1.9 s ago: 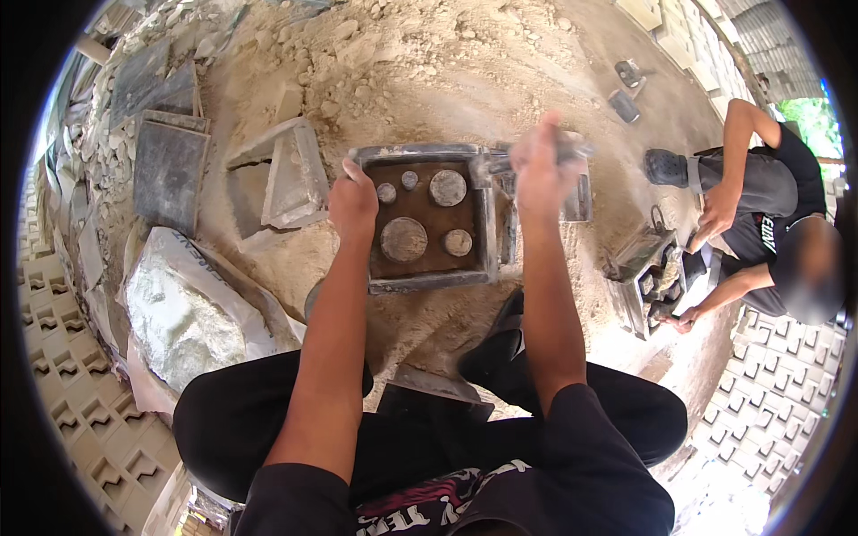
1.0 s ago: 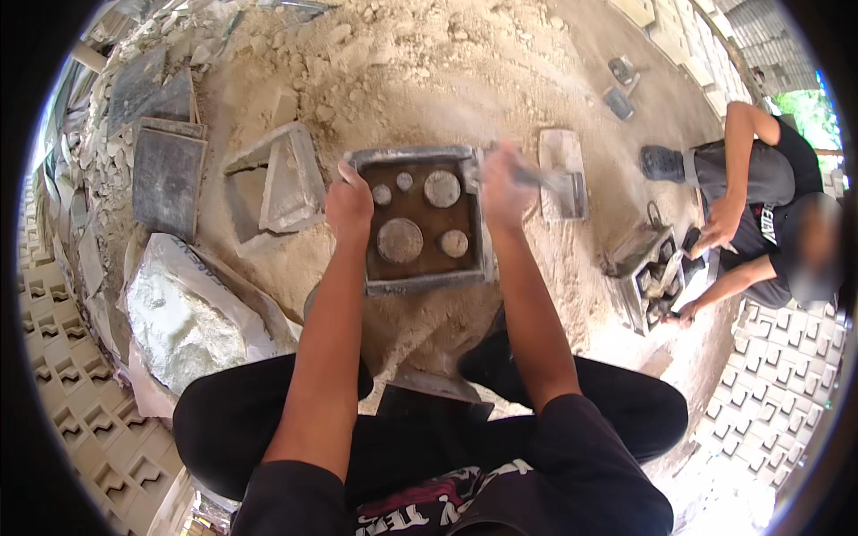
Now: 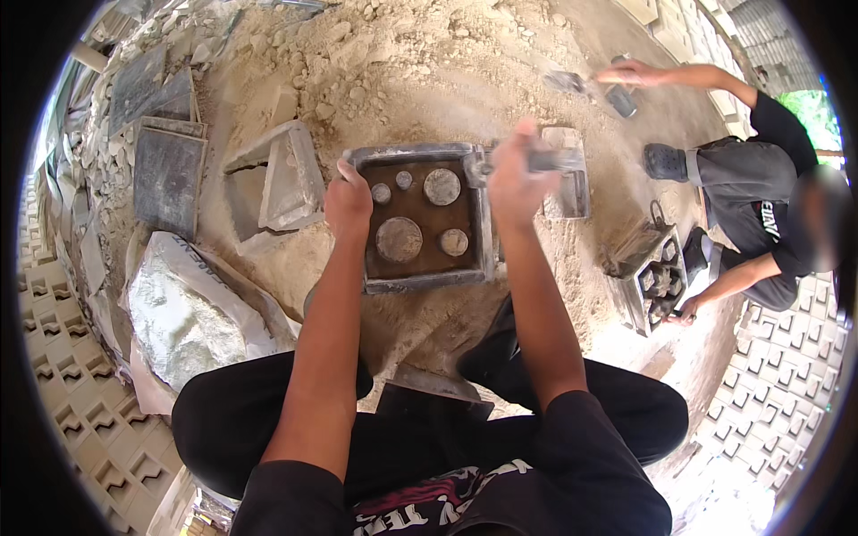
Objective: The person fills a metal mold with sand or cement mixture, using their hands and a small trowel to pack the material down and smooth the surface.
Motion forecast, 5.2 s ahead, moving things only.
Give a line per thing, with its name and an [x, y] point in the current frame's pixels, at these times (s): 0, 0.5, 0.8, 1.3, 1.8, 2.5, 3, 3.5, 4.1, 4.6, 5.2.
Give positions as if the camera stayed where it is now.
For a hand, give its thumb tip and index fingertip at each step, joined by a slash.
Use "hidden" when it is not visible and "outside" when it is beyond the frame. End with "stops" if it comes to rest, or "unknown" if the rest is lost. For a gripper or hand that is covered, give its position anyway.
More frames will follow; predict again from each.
metal tamping rod with flat head: [530, 162] [536, 188] [524, 206] [541, 250] [540, 280] [533, 272] [520, 192] [510, 146] [528, 163] [529, 156] [538, 197]
right hand: [507, 115]/[495, 147] [525, 139]/[507, 176] [509, 162]/[492, 187] [516, 201]/[499, 231] [512, 229]/[498, 259] [527, 240]/[508, 266] [517, 163]/[501, 199] [507, 120]/[499, 151] [514, 127]/[498, 152] [522, 122]/[511, 154] [511, 149]/[502, 176]

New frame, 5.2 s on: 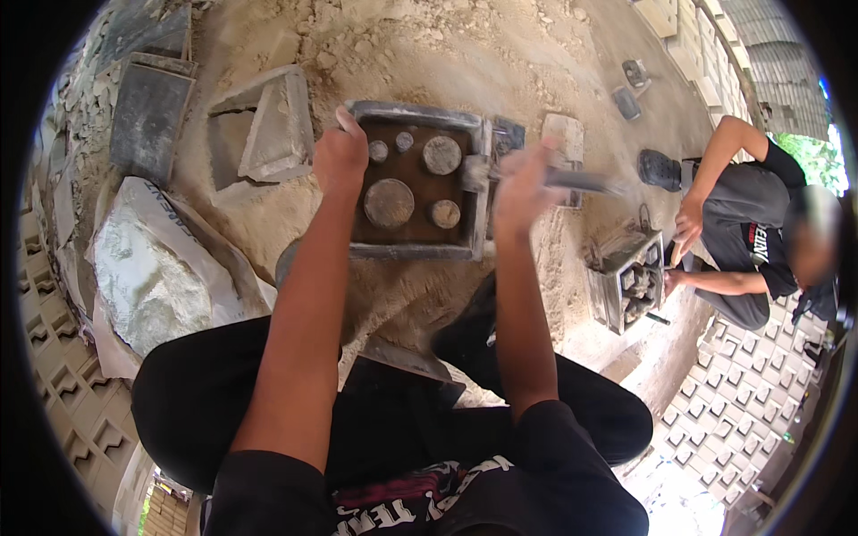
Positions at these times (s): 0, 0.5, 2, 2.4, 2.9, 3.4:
metal tamping rod with flat head: [542, 177] [544, 186] [538, 121] [525, 188] [542, 212] [532, 254]
right hand: [522, 125]/[508, 150] [529, 144]/[512, 167] [528, 103]/[512, 123] [519, 143]/[501, 165] [518, 171]/[504, 201] [503, 205]/[483, 235]

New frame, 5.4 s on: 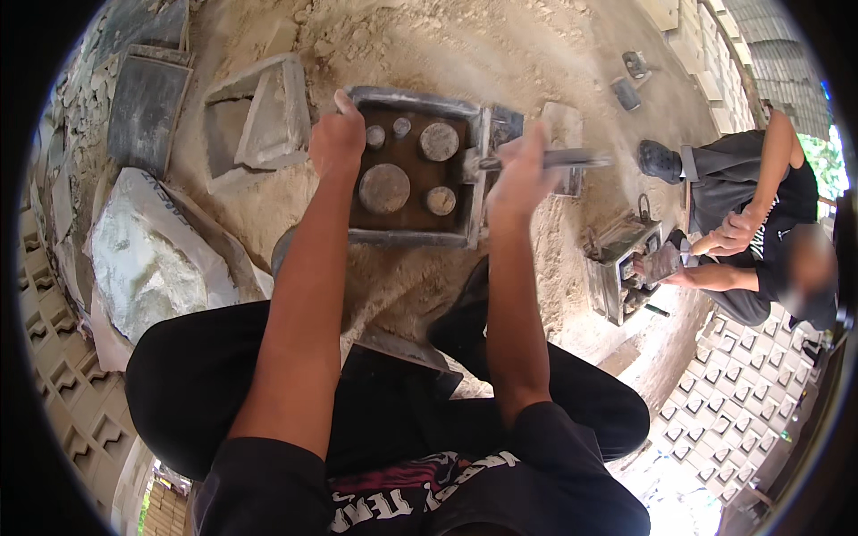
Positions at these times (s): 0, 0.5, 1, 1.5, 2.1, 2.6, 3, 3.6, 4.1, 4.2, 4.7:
metal tamping rod with flat head: [536, 161] [542, 148] [530, 133] [536, 179] [529, 231] [528, 249] [489, 249] [463, 239] [410, 215] [404, 218] [384, 206]
left hand: [343, 93]/[342, 124] [344, 93]/[343, 124] [344, 94]/[344, 125] [345, 94]/[347, 123] [344, 92]/[342, 119] [344, 91]/[343, 119] [345, 91]/[344, 121] [339, 98]/[344, 107] [329, 117]/[348, 119] [319, 118]/[345, 120] [297, 123]/[340, 126]
right hand: [543, 133]/[525, 154] [544, 118]/[531, 129] [524, 100]/[513, 129] [531, 141]/[519, 178] [518, 194]/[497, 227] [593, 219]/[548, 249] [571, 258]/[527, 278] [473, 188]/[463, 240] [382, 165]/[382, 210] [368, 167]/[369, 211] [352, 171]/[357, 219]

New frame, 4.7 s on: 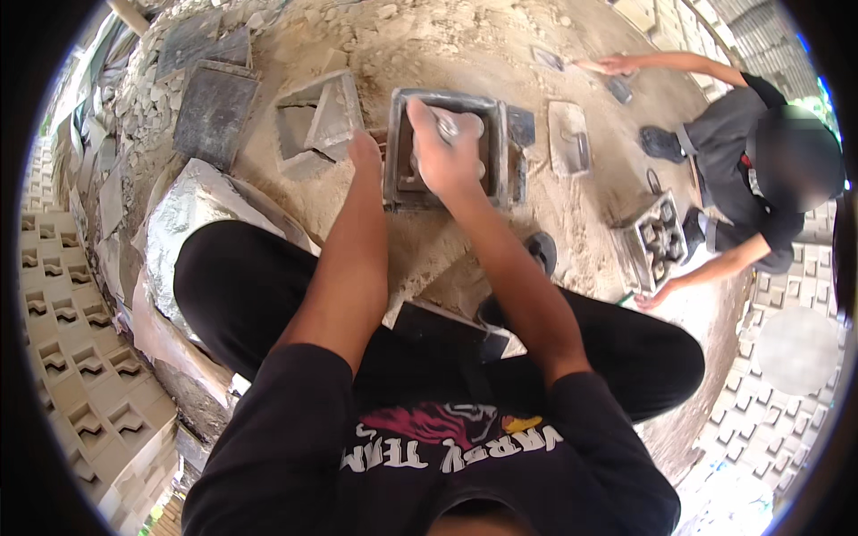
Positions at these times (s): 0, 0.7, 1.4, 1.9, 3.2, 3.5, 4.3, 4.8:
metal tamping rod with flat head: [440, 135] [436, 154] [445, 172] [475, 171] [500, 176] [487, 179] [430, 147] [445, 145]
left hand: [357, 124]/[392, 129] [393, 103]/[395, 126] [396, 99]/[402, 121] [393, 100]/[396, 123] [390, 98]/[391, 118] [392, 99]/[393, 118] outside [416, 19]/[390, 16]
right hand: [419, 110]/[421, 147] [435, 134]/[441, 163] [440, 153]/[452, 182] [449, 152]/[468, 179] [490, 154]/[498, 186] [487, 154]/[494, 184] [418, 116]/[414, 141] [425, 103]/[425, 143]

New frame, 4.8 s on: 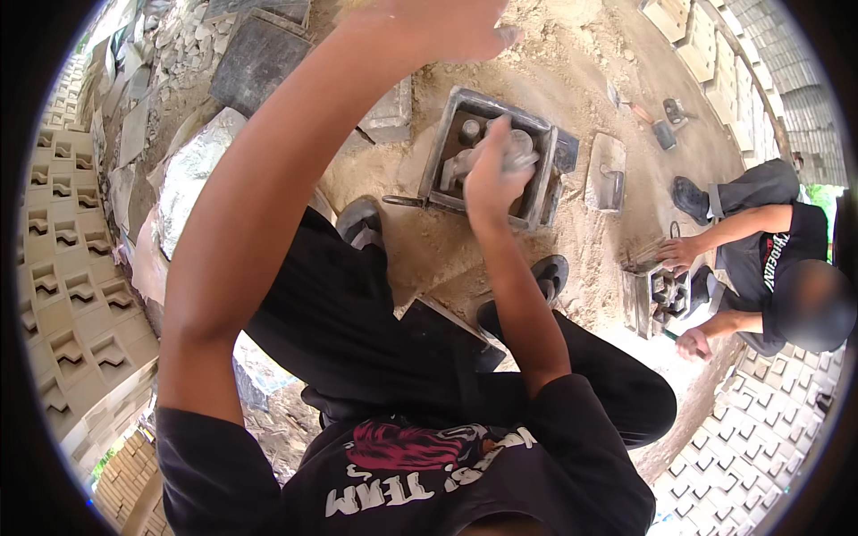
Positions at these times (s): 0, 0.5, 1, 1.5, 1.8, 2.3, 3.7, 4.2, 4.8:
metal tamping rod with flat head: [491, 163] [503, 159] [509, 142] [497, 109] [515, 101] [517, 93] [496, 160] [502, 180] [475, 166]
left hand: [494, 33]/[465, 20] [457, 56]/[447, 53] [443, 25]/[445, 19] [454, 24]/[451, 19] [467, 26]/[472, 20] [426, 26]/[443, 17] [452, 48]/[437, 53] [456, 43]/[439, 53] [444, 34]/[417, 29]
right hand: [480, 118]/[470, 156] [492, 122]/[482, 152] [521, 106]/[506, 140] [507, 81]/[494, 102] [518, 58]/[495, 79] [530, 58]/[507, 79] [476, 120]/[472, 155] [476, 140]/[475, 176] [453, 142]/[465, 175]

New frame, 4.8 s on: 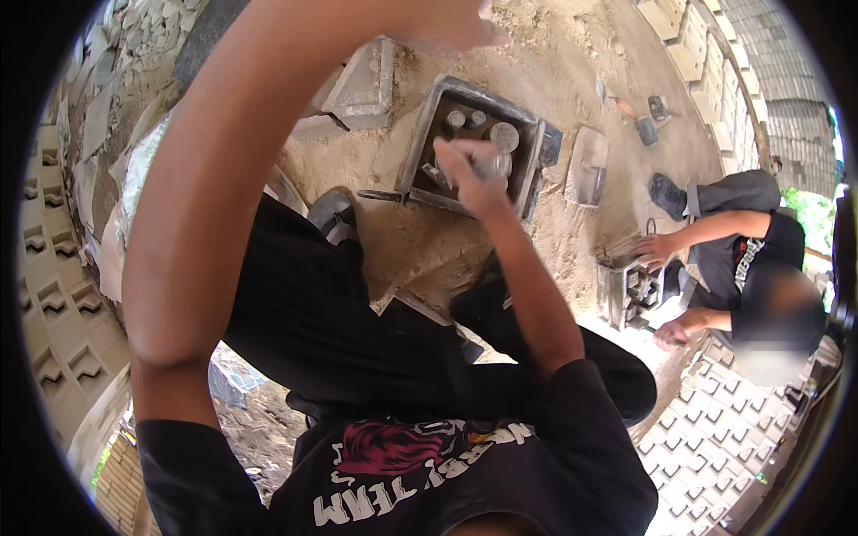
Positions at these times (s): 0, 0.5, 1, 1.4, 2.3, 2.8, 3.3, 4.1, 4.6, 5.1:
metal tamping rod with flat head: [469, 167] [471, 178] [466, 165] [490, 162] [515, 196] [530, 206] [519, 204] [464, 136] [484, 135] [492, 93]
left hand: [462, 28]/[427, 16] [517, 46]/[468, 2] [543, 52]/[491, 7] [539, 60]/[490, 17] [557, 85]/[524, 47] [587, 102]/[553, 62] [588, 109]/[558, 65] [630, 51]/[598, 6] outside [469, 23]/[425, 14]
right hand: [448, 141]/[458, 176] [449, 160]/[471, 183] [437, 141]/[451, 170] [468, 154]/[483, 181] [490, 176]/[500, 196] [507, 185]/[516, 211] [491, 181]/[502, 207] [433, 105]/[441, 137] [476, 78]/[465, 119] [482, 48]/[470, 85]

